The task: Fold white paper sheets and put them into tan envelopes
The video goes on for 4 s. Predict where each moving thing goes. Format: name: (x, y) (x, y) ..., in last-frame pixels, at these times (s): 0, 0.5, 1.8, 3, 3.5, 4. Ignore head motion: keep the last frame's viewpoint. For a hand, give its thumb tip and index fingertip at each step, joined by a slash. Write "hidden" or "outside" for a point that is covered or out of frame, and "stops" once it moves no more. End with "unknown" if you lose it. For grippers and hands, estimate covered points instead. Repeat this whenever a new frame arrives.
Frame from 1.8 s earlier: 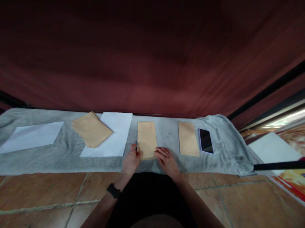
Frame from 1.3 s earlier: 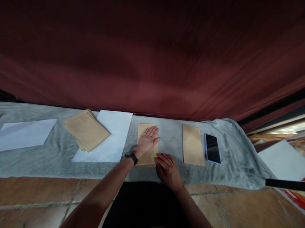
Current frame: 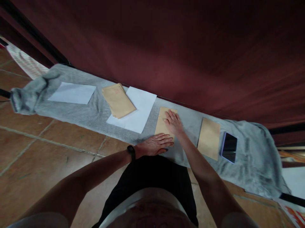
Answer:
tan envelope: (166, 125) (167, 125) (167, 127) (168, 124) (169, 123) (175, 128)
left hand: (166, 152)/(174, 147) (166, 151)/(172, 146) (161, 150)/(165, 141) unknown
right hand: (166, 120)/(166, 113) (168, 133)/(165, 125) (165, 150)/(165, 141) (164, 149)/(166, 140) (165, 144)/(169, 135) (173, 142)/(169, 146)

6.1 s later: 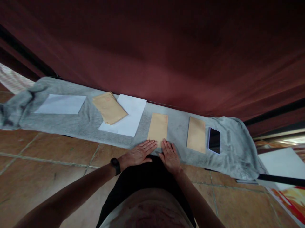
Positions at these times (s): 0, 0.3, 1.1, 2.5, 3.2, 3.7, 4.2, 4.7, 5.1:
tan envelope: (158, 130) (158, 130) (158, 130) (158, 130) (158, 130) (158, 127) (160, 125) (198, 134) (197, 134)
left hand: (152, 161)/(157, 147) (153, 162)/(156, 146) (154, 159)/(158, 147) (154, 161)/(154, 146) (152, 154)/(152, 142) (148, 145)/(153, 143) (153, 146)/(157, 140) (149, 149)/(153, 144) (148, 146)/(150, 141)
right hand: (160, 154)/(161, 143) (154, 155)/(156, 143) (161, 127)/(164, 120) (160, 158)/(161, 148) (164, 152)/(164, 144) (165, 140)/(164, 141) (162, 138)/(162, 143) (199, 147)/(200, 150) (200, 148)/(198, 150)

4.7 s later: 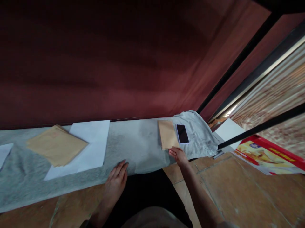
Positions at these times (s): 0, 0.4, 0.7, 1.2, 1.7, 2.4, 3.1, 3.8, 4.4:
white paper sheet: (88, 147) (88, 147) (88, 147) (88, 146) (88, 147) (129, 146) (131, 145) stops
left hand: (124, 172)/(128, 165) (121, 170)/(124, 162) (105, 163)/(100, 158) (99, 163)/(101, 159) (93, 160)/(96, 159) (145, 164)/(146, 160) (134, 154)/(132, 145) (127, 135)/(123, 129) (124, 134)/(121, 128)
right hand: (171, 146)/(173, 148) (173, 146)/(172, 149) (159, 154)/(158, 155) (152, 158)/(149, 157) (152, 158)/(149, 156) (144, 150)/(143, 153) (141, 146)/(140, 140) (137, 132)/(139, 126) (138, 129)/(140, 123)

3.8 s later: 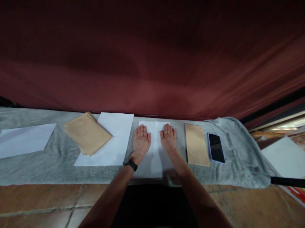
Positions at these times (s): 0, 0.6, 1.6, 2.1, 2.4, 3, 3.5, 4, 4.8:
white paper sheet: (154, 147) (154, 146) (154, 150) (155, 151) (154, 152) (155, 150) (155, 150) (153, 158) (154, 145)
left hand: (149, 135)/(146, 127) (147, 133)/(144, 125) (151, 174)/(154, 161) (144, 183)/(144, 168) (153, 184)/(157, 170) (134, 179)/(143, 168) (135, 175)/(143, 169) (138, 181)/(140, 175) (136, 156)/(135, 147)
right hand: (160, 132)/(163, 126) (162, 129)/(164, 123) (164, 167)/(162, 156) (169, 177)/(168, 164) (159, 181)/(157, 168) (180, 171)/(170, 162) (181, 169)/(170, 161) (181, 171)/(171, 165) (173, 152)/(172, 153)

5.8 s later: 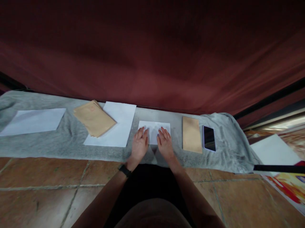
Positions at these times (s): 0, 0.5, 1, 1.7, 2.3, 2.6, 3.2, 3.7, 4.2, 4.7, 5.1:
left hand: (146, 138)/(147, 130) (150, 134)/(147, 125) (154, 131)/(155, 124) (150, 133)/(144, 125) (150, 139)/(149, 130) (154, 144)/(156, 136) (159, 135)/(159, 127) (155, 130)/(153, 122) (147, 136)/(144, 127) (148, 141)/(148, 132) (148, 141)/(146, 131)
right hand: (159, 138)/(158, 131) (157, 133)/(159, 126) (157, 131)/(157, 124) (159, 132)/(161, 125) (158, 141)/(160, 133) (158, 141)/(160, 133) (159, 142)/(160, 133) (158, 140)/(160, 132) (158, 140)/(160, 132) (154, 131)/(156, 124) (164, 133)/(168, 127)

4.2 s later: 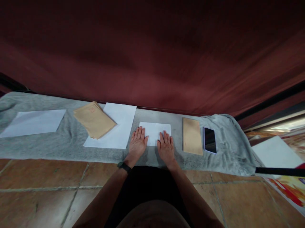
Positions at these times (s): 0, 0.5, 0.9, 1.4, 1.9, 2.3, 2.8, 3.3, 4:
left hand: (147, 138)/(144, 129) (148, 143)/(148, 134) (148, 142)/(147, 133) (148, 143)/(147, 133) (145, 142)/(141, 132) (161, 144)/(161, 135) (160, 133)/(158, 125) (156, 133)/(157, 125) (148, 132)/(145, 123)
right hand: (159, 141)/(160, 134) (154, 133)/(156, 126) (164, 135)/(168, 128) (151, 145)/(153, 137) (163, 147)/(167, 138) (164, 148)/(168, 139) (164, 148)/(169, 139) (157, 133)/(158, 126) (162, 132)/(165, 125)

